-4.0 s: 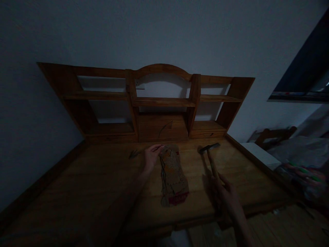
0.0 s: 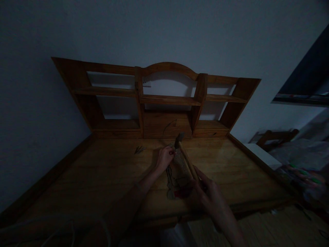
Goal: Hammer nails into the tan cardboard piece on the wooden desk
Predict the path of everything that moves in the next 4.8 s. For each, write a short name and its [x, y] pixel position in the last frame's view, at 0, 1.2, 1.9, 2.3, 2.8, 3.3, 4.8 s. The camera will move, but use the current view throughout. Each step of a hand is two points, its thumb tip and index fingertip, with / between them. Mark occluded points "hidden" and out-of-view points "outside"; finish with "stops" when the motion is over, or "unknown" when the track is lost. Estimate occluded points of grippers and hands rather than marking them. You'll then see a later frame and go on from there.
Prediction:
wooden-handled hammer: [193, 171] [193, 171] [191, 172] [195, 172] [213, 171] [213, 171] [194, 170]
left hand: [175, 153]/[174, 156] [175, 153]/[174, 157] [175, 154]/[174, 156] [176, 154]/[174, 154] [178, 160]/[173, 147] [169, 153]/[181, 150] [164, 147]/[170, 142]
right hand: [193, 180]/[191, 165] [193, 179]/[192, 164] [192, 181]/[191, 167] [195, 179]/[195, 164] [214, 175]/[210, 170] [213, 175]/[211, 170] [195, 174]/[193, 163]

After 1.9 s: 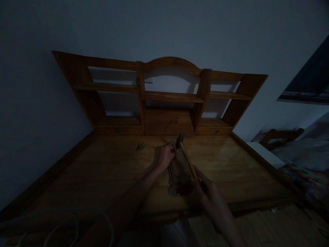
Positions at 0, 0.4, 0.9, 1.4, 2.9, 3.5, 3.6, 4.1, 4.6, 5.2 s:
wooden-handled hammer: [193, 170] [197, 170] [215, 169] [215, 169] [197, 168] hidden hidden hidden [196, 167] [193, 168]
left hand: [177, 152]/[176, 153] [178, 151]/[176, 151] [180, 157]/[175, 145] [171, 151]/[183, 148] [166, 144]/[172, 139] [167, 146]/[171, 140] [167, 146]/[171, 140] [168, 146]/[171, 141] [179, 151]/[176, 147] [179, 150]/[178, 142]
right hand: [194, 179]/[194, 165] [198, 177]/[197, 162] [216, 173]/[213, 168] [216, 174]/[214, 168] [197, 172]/[196, 160] unknown

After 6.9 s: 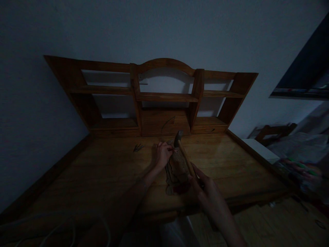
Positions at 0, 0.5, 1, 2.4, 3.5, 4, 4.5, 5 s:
wooden-handled hammer: [191, 169] [194, 170] [191, 172] [190, 171] [204, 165] [198, 166] [210, 166] [208, 166]
right hand: [191, 176]/[190, 162] [195, 176]/[195, 162] [192, 181]/[190, 166] [191, 178]/[189, 164] [206, 169]/[202, 164] [198, 170]/[196, 164] [210, 169]/[207, 171] [210, 171]/[206, 172]

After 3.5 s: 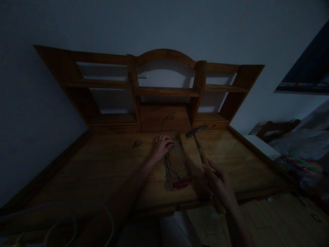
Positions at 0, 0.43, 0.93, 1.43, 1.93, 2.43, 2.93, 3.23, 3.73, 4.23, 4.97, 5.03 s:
wooden-handled hammer: [205, 161] [198, 163] [210, 163] [209, 162] [210, 165] [209, 162] [206, 161] [206, 161] [206, 161] [206, 161] [193, 165] [194, 164]
small metal nail: [174, 144] [174, 143] hidden hidden hidden hidden hidden hidden [143, 151] stops
small metal nail: hidden hidden hidden hidden hidden [170, 139] [173, 144] [173, 144] [174, 145] stops
right hand: [206, 166]/[202, 160] [198, 167]/[196, 160] [210, 166]/[207, 168] [210, 168]/[207, 169] [211, 168]/[206, 166] [210, 167]/[206, 169] [208, 166]/[204, 162] [208, 165]/[204, 161] [207, 165]/[204, 161] [207, 166]/[204, 161] [196, 174]/[192, 161] [197, 174]/[194, 161]

